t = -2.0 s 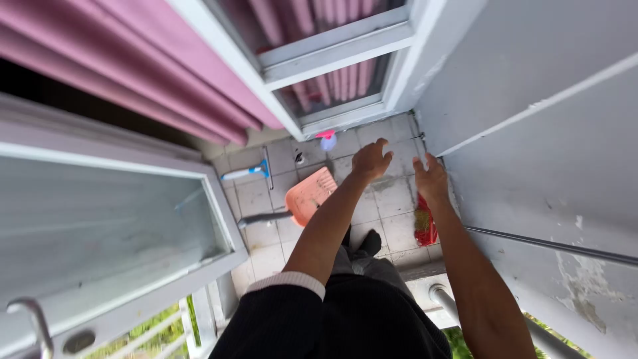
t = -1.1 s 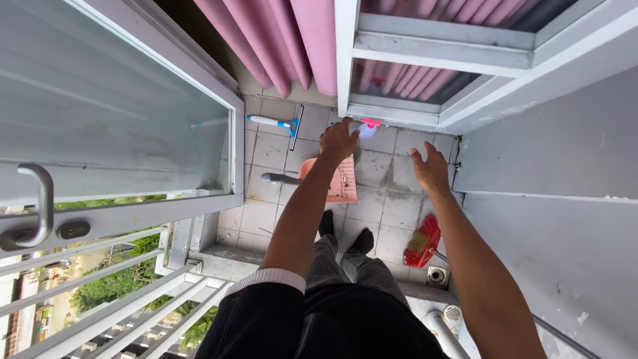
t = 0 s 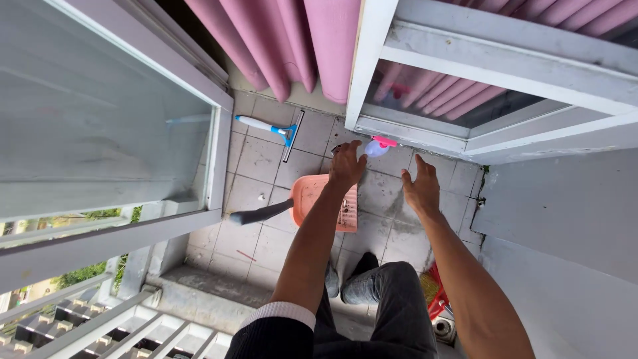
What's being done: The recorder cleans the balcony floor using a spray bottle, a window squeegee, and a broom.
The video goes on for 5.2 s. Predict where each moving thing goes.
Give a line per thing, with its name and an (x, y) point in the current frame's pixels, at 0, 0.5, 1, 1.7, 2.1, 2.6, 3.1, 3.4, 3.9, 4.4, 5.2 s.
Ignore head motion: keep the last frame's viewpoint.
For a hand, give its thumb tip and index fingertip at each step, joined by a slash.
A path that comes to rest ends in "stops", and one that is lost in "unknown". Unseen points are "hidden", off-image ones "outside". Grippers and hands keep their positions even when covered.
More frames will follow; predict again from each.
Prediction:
spray bottle with pink trigger: (378, 147) (378, 147) (370, 150) (374, 151) (384, 159) (440, 184) (479, 198) (485, 195) stops
left hand: (365, 156)/(359, 140) (370, 161)/(364, 144) (371, 168)/(360, 146) (370, 162)/(368, 143) (378, 168)/(378, 151) (426, 191)/(437, 174) (465, 203)/(473, 185) (476, 204)/(486, 187) (478, 202)/(487, 184) (429, 187)/(433, 167) (357, 146)/(359, 136)
right hand: (403, 171)/(419, 154) (388, 160)/(401, 145) (374, 154)/(383, 139) (379, 151)/(382, 149) (391, 161)/(393, 160) (449, 186)/(451, 188) (491, 202)/(490, 206) (498, 200)/(497, 205) (501, 194)/(502, 201) (496, 194)/(505, 197) (382, 154)/(390, 146)

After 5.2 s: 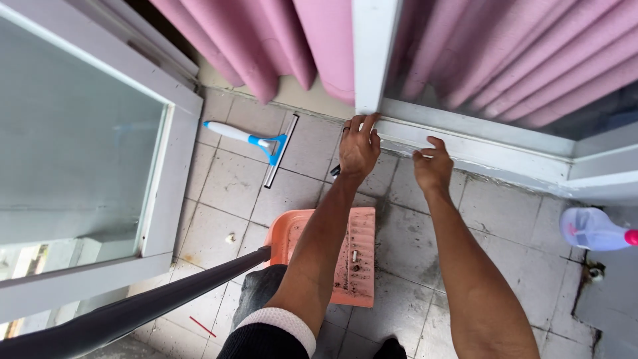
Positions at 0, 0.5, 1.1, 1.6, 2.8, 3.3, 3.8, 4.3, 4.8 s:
small clear spray bottle with black trigger: (336, 172) (336, 172) (335, 174) (352, 170) (477, 198) (524, 205) (535, 194) (543, 188) (547, 202)
left hand: (373, 133)/(377, 114) (324, 134)/(319, 130) (334, 188)/(329, 160) (360, 173)/(353, 156) (489, 210)/(494, 187) (540, 220)/(554, 196) (559, 209)/(571, 185) (557, 207)/(567, 172) (485, 201)/(486, 166)
right hand: (416, 151)/(430, 139) (341, 175)/(344, 133) (340, 179)/(333, 167) (359, 172)/(355, 164) (504, 211)/(510, 195) (559, 220)/(572, 204) (576, 208)/(594, 192) (571, 205)/(617, 181) (501, 203)/(534, 186)

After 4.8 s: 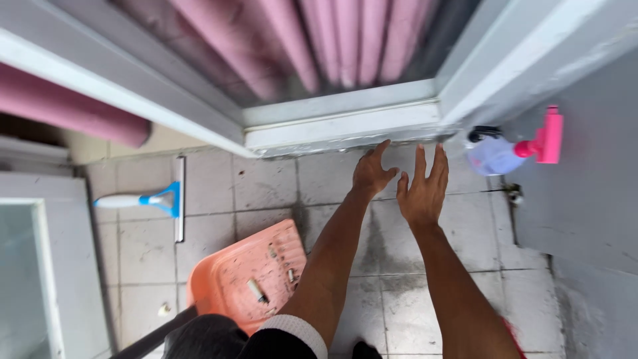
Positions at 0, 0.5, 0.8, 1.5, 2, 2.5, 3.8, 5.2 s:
blue and white window squeegee: (147, 200) (147, 200) (147, 200) (147, 200) (147, 200) (151, 201) (186, 200) (457, 187)
left hand: (398, 173)/(385, 139) (284, 167)/(269, 148) (234, 186)/(220, 174) (201, 210)/(182, 206) (196, 207)/(164, 212) (192, 213)/(184, 210) (224, 230)/(223, 222) (395, 210)/(400, 193)
right hand: (404, 173)/(421, 146) (299, 167)/(299, 136) (251, 184)/(243, 155) (209, 208)/(196, 183) (207, 207)/(195, 182) (215, 206)/(205, 182) (193, 210)/(191, 183) (453, 182)/(472, 179)

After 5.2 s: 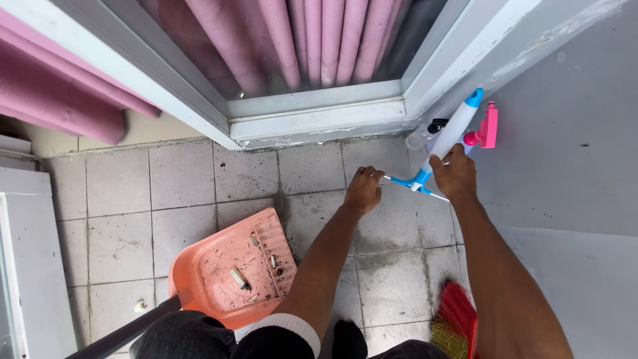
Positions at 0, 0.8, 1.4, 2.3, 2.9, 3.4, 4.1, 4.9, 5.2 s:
blue and white window squeegee: (435, 160) (442, 150) (444, 148) (466, 151) stops
red broom with long metal handle: (457, 321) (457, 321) (457, 321) (457, 321) (457, 321) (457, 321) (457, 321) outside outside
left hand: (378, 189)/(382, 174) (360, 182)/(362, 167) (379, 179)/(382, 164) (497, 245)/(511, 221) outside unknown
right hand: (430, 159)/(445, 156) (443, 148)/(457, 141) (441, 161)/(454, 160) (594, 297)/(615, 299) outside unknown

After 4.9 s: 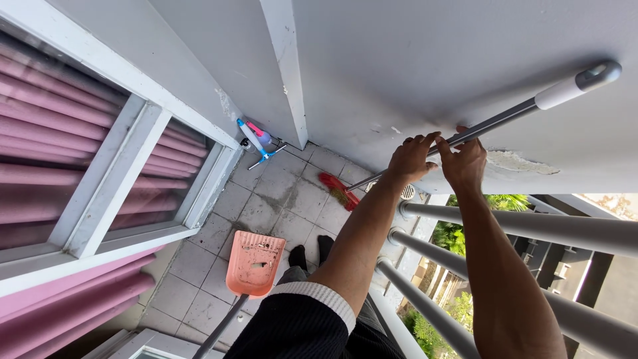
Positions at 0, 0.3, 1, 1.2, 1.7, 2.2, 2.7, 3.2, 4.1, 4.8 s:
red broom with long metal handle: (444, 145) (427, 139) (300, 142) (266, 154) (188, 193) (156, 219) (161, 215) (162, 210) (155, 218) (155, 238)
left hand: (437, 169)/(438, 131) (422, 150)/(421, 138) (313, 144)/(302, 137) (280, 152)/(269, 149) (206, 179)/(196, 181) (179, 204)/(169, 203) (182, 202)/(176, 201) (177, 206)/(176, 203) (177, 212)/(175, 210) (172, 235)/(169, 233)
right hand: (438, 139)/(460, 129) (422, 133)/(432, 128) (284, 140)/(292, 135) (247, 152)/(254, 145) (163, 202)/(169, 195) (126, 235)/(132, 228) (133, 235)/(138, 225) (141, 237)/(145, 228) (137, 247)/(142, 237) (135, 269)/(140, 257)

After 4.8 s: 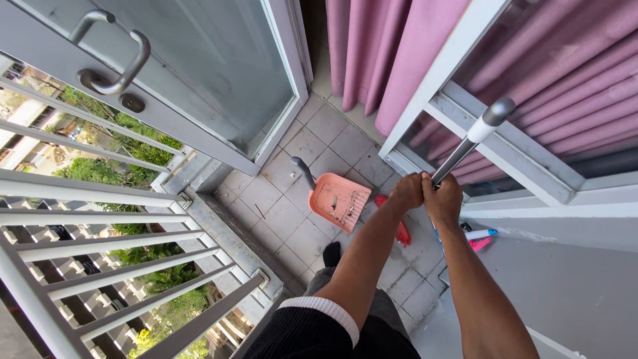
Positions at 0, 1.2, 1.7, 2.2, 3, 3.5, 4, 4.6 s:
red broom with long metal handle: (435, 182) (458, 183) (458, 175) (446, 153) (434, 143) (427, 144) (413, 145) (414, 151)
left hand: (425, 186)/(425, 182) (448, 192)/(447, 182) (447, 182)/(452, 170) (434, 164)/(437, 149) (410, 164)/(411, 147) (318, 175)/(322, 164) (303, 176)/(301, 167) (297, 182)/(295, 180)
right hand: (423, 173)/(430, 176) (453, 178)/(454, 178) (459, 171)/(460, 164) (445, 150)/(447, 146) (430, 141)/(432, 137) (414, 141)/(416, 139) (401, 141)/(406, 137) (402, 146)/(406, 144)

